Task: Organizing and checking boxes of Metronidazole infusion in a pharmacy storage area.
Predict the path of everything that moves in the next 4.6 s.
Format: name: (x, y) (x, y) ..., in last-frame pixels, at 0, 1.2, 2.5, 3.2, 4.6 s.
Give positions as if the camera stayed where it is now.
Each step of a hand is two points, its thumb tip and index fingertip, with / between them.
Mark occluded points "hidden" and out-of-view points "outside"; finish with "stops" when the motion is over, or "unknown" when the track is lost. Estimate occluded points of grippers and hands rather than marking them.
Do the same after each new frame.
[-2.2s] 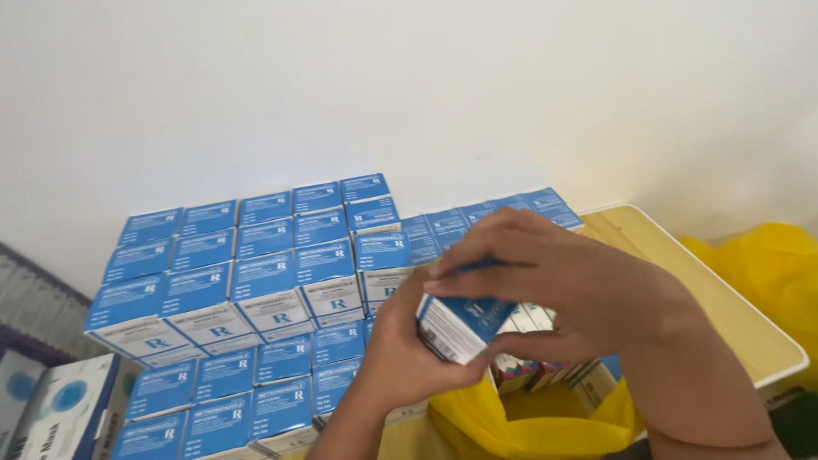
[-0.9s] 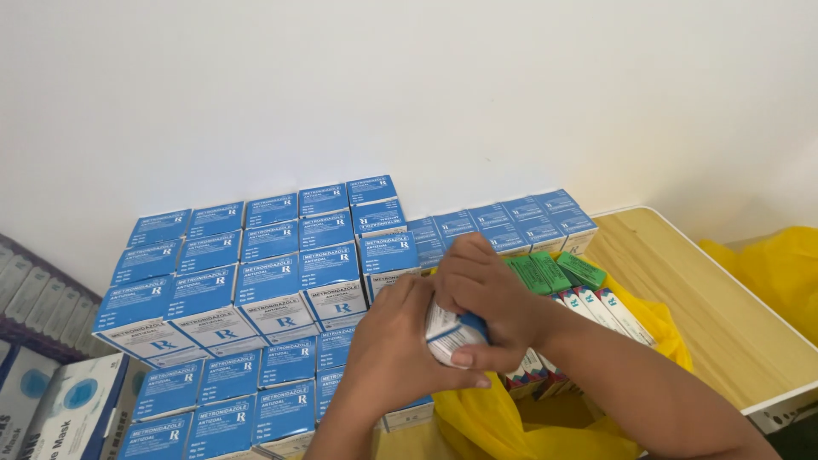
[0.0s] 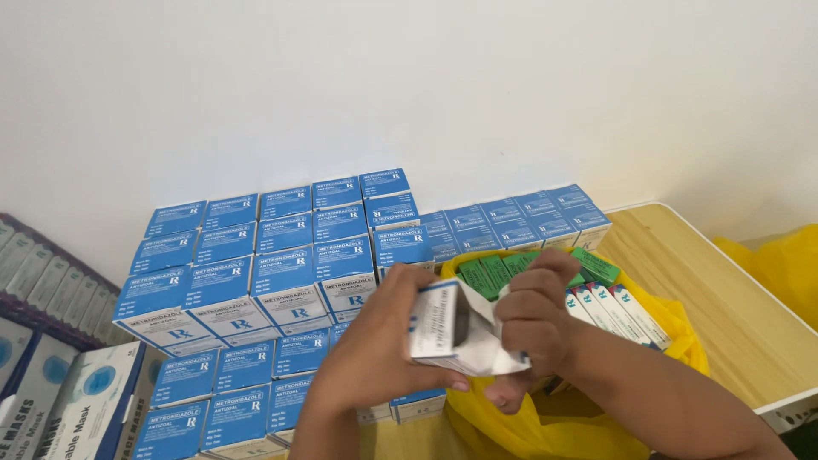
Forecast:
blue and white Metronidazole box: (454, 330) (403, 283) (408, 291) (425, 299) (433, 293)
left hand: (467, 394)/(436, 278) (419, 314)/(379, 245) (429, 322)/(389, 249) (450, 339)/(417, 252) (462, 310)/(421, 253)
right hand: (484, 389)/(505, 334) (457, 309)/(473, 309) (455, 306)/(429, 270) (449, 320)/(426, 278) (443, 291)/(419, 235)

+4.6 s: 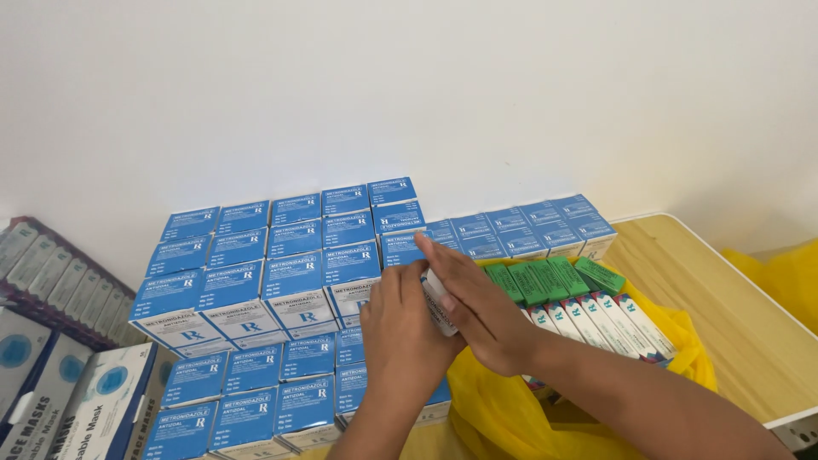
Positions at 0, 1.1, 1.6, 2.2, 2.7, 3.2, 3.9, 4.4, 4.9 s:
blue and white Metronidazole box: (437, 302) (442, 309) (441, 310) (152, 363) (174, 360) stops
blue and white Metronidazole box: hidden hidden hidden hidden (629, 400) (633, 386) (616, 380) (460, 331) (467, 314)
left hand: (465, 319)/(425, 262) (455, 339)/(429, 264) (464, 336)/(428, 265) (216, 357)/(95, 368) (243, 385)/(72, 382) (563, 440)/(573, 383) (568, 457)/(570, 430) (491, 387)/(459, 263) (470, 360)/(451, 262)
right hand: (446, 300)/(424, 243) (466, 282)/(432, 243) (471, 328)/(437, 243) (416, 330)/(396, 303) (519, 352)/(546, 352) (640, 402)/(622, 353) (635, 404)/(606, 338) (487, 382)/(435, 314) (477, 290)/(473, 290)

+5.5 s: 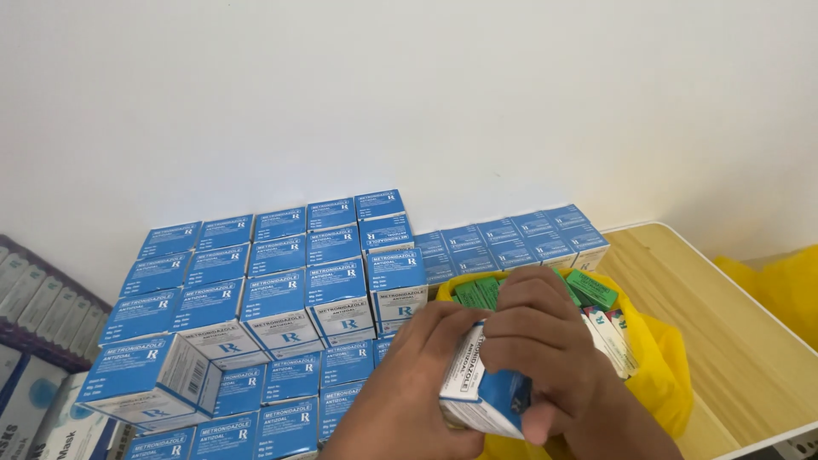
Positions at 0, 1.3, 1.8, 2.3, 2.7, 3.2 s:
blue and white Metronidazole box: (487, 383) (420, 328) (417, 323) (406, 313) (402, 314) (393, 322)
left hand: (476, 434)/(484, 320) (418, 372)/(406, 281) (439, 380)/(399, 274) (437, 345)/(439, 269) (423, 345)/(420, 263) (402, 348)/(383, 257)
right hand: (534, 439)/(492, 353) (453, 367)/(444, 301) (453, 315)/(469, 310) (440, 378)/(471, 318) (434, 368)/(450, 273) (420, 356)/(433, 348)

